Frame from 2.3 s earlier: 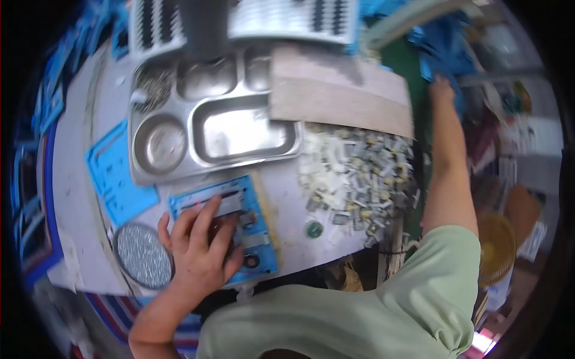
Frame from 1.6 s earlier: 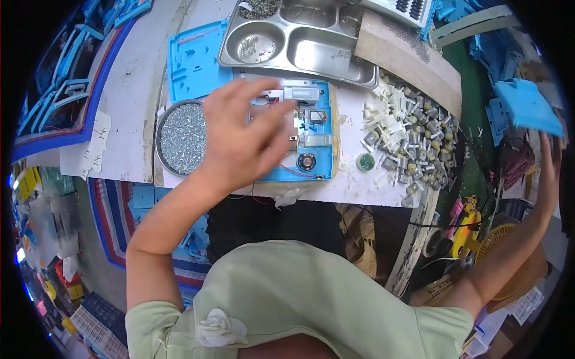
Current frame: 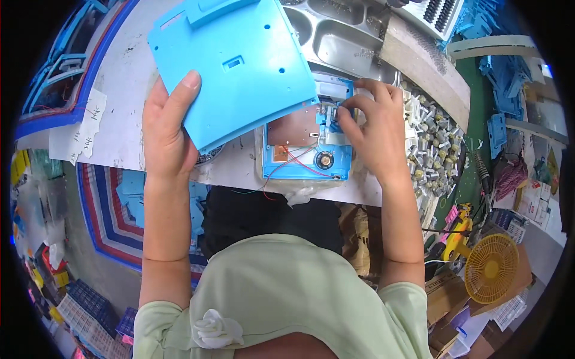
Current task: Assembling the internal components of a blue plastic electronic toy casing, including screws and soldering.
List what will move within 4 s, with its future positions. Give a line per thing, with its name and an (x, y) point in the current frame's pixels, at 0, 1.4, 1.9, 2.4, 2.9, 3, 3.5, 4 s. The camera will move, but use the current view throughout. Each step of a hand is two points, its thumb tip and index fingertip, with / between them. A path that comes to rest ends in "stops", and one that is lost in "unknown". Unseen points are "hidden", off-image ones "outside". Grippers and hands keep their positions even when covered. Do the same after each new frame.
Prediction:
blue plastic back cover: (232, 70) (230, 74) (227, 72) (233, 74) (271, 82) (300, 91) (322, 123) (311, 126)
left hand: (190, 76)/(202, 56) (191, 82)/(199, 63) (187, 83)/(194, 64) (194, 84)/(200, 64) (232, 85)/(234, 61) (271, 83)/(260, 52) (294, 136)/(286, 89) (277, 147)/(266, 113)
right hand: (346, 112)/(349, 106) (340, 128)/(348, 108) (334, 107)/(349, 111) (337, 110)/(343, 106) (367, 109)/(376, 81) (355, 117)/(368, 73) (348, 147)/(360, 118) (339, 155)/(347, 121)

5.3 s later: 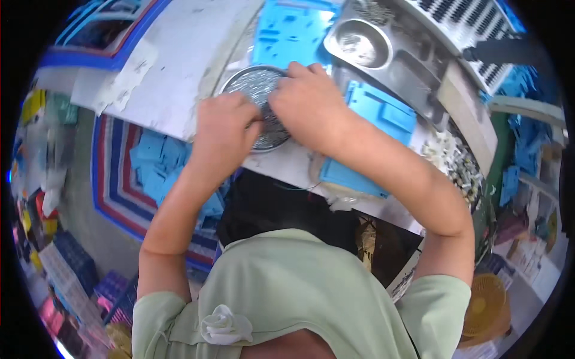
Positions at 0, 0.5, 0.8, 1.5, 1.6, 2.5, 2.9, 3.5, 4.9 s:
left hand: (262, 122)/(260, 118) (254, 94)/(249, 93) (245, 91)/(240, 91) (243, 110)/(238, 109) (244, 111)/(240, 111) (295, 120)/(290, 117) (345, 114)/(339, 116) (346, 125)/(333, 134) (261, 105)/(252, 105)
right hand: (293, 114)/(290, 108) (426, 107)/(422, 106) (420, 108)/(420, 109) (411, 108)/(410, 108) (410, 107)/(409, 107) (404, 147)/(407, 140) (396, 156)/(402, 142) (366, 154)/(370, 142) (516, 73)/(509, 54)

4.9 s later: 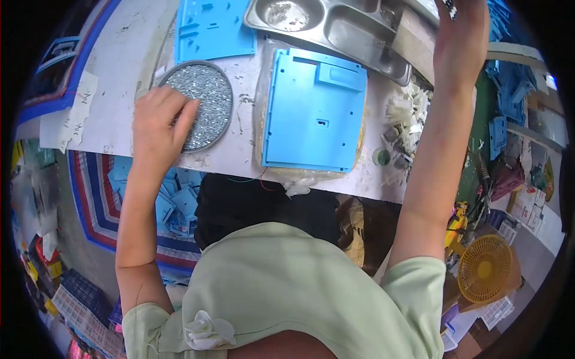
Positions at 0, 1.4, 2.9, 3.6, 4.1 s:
gray electric screwdriver: hidden (488, 222) (444, 244) (474, 149) (465, 51)
left hand: (191, 105)/(183, 108) (310, 158)/(305, 152) (303, 137)/(303, 131) (306, 140)/(310, 130) (303, 144)/(310, 133)
right hand: (474, 1)/outside (444, 254)/(453, 171) (365, 210)/(387, 195) (402, 116)/(408, 130) (396, 31)/(401, 38)

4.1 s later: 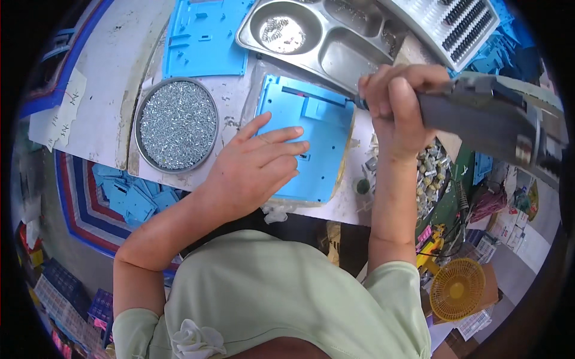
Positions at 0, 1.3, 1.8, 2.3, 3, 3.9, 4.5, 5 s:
gray electric screwdriver: (472, 112) (433, 38) (397, 18) (448, 110) (344, 307) (338, 225) (313, 350) (306, 313)
left hand: (288, 171)/(296, 163) (185, 126)/(181, 115) (186, 118)/(177, 121) (235, 146)/(238, 138) (243, 162)/(234, 162) (197, 129)/(191, 124) (249, 187)/(247, 182) (203, 171)/(200, 129)
right hand: (403, 77)/(406, 82) (338, 18)/outside (292, 21)/(303, 20) (290, 75)/(291, 38) (274, 271)/(244, 189) (219, 184)/(252, 159) (273, 323)/(254, 268) (230, 251)/(252, 229)

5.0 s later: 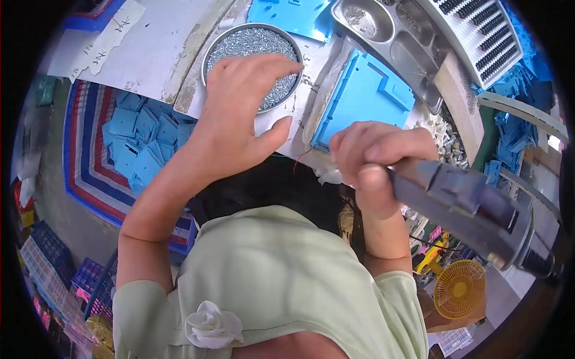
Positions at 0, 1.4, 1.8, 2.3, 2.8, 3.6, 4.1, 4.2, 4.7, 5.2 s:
blue plastic back cover: (367, 99) (403, 138) (121, 157) hidden hidden hidden hidden hidden hidden hidden
blue toy casing with electronics: hidden (360, 136) (122, 156) hidden hidden hidden hidden hidden hidden hidden
gray electric screwdriver: (456, 206) (511, 219) (515, 187) (525, 152) (536, 137) stops
blue toy casing with electronics: hidden hidden hidden hidden hidden (405, 133) (391, 120) (388, 121) (382, 117) (380, 115)
left hand: (279, 116)/(300, 70) (385, 93)/(407, 78) (118, 174)/(117, 176) outside unknown
right hand: (350, 175)/(376, 155) (490, 188)/(500, 175) (501, 161)/(503, 149) (510, 144)/(503, 110) (505, 179)/(532, 194) (387, 140)/(407, 120) (381, 135)/(379, 108) (381, 135)/(380, 109) (376, 188)/(378, 164) (311, 157)/(324, 138)

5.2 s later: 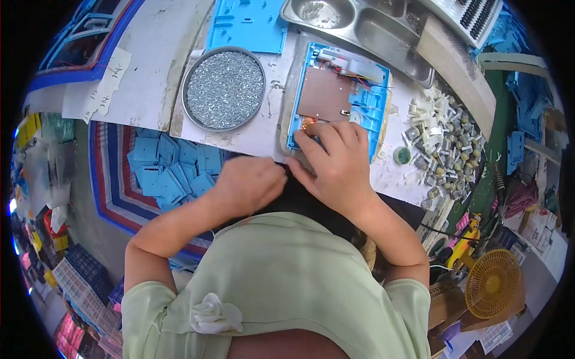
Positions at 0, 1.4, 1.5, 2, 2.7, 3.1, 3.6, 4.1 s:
blue toy casing with electronics: (340, 101) (341, 103) (343, 104) (339, 106) (351, 103) stops
small round speaker: hidden (444, 111) (356, 139) stops
white plastic latch piece: hidden hidden hidden hidden (448, 144) (444, 158) (378, 167) (403, 179)
small metal spring: hidden hidden hidden hidden hidden (406, 35) (362, 157) (384, 166)
left hand: (280, 183)/(276, 176) (287, 158)/(291, 148) (288, 155)/(292, 146) (287, 154)/(291, 144) (397, 46)/(394, 36) (401, 42)/(404, 32) (352, 150)/(354, 145) (367, 113)/(366, 108)
right hand: (297, 158)/(302, 137) (473, 103)/(477, 85) (369, 148)/(374, 124) (354, 151)/(356, 137) (438, 148)/(449, 138) (435, 167)/(450, 152) (380, 178)/(393, 158) (395, 188)/(412, 170)

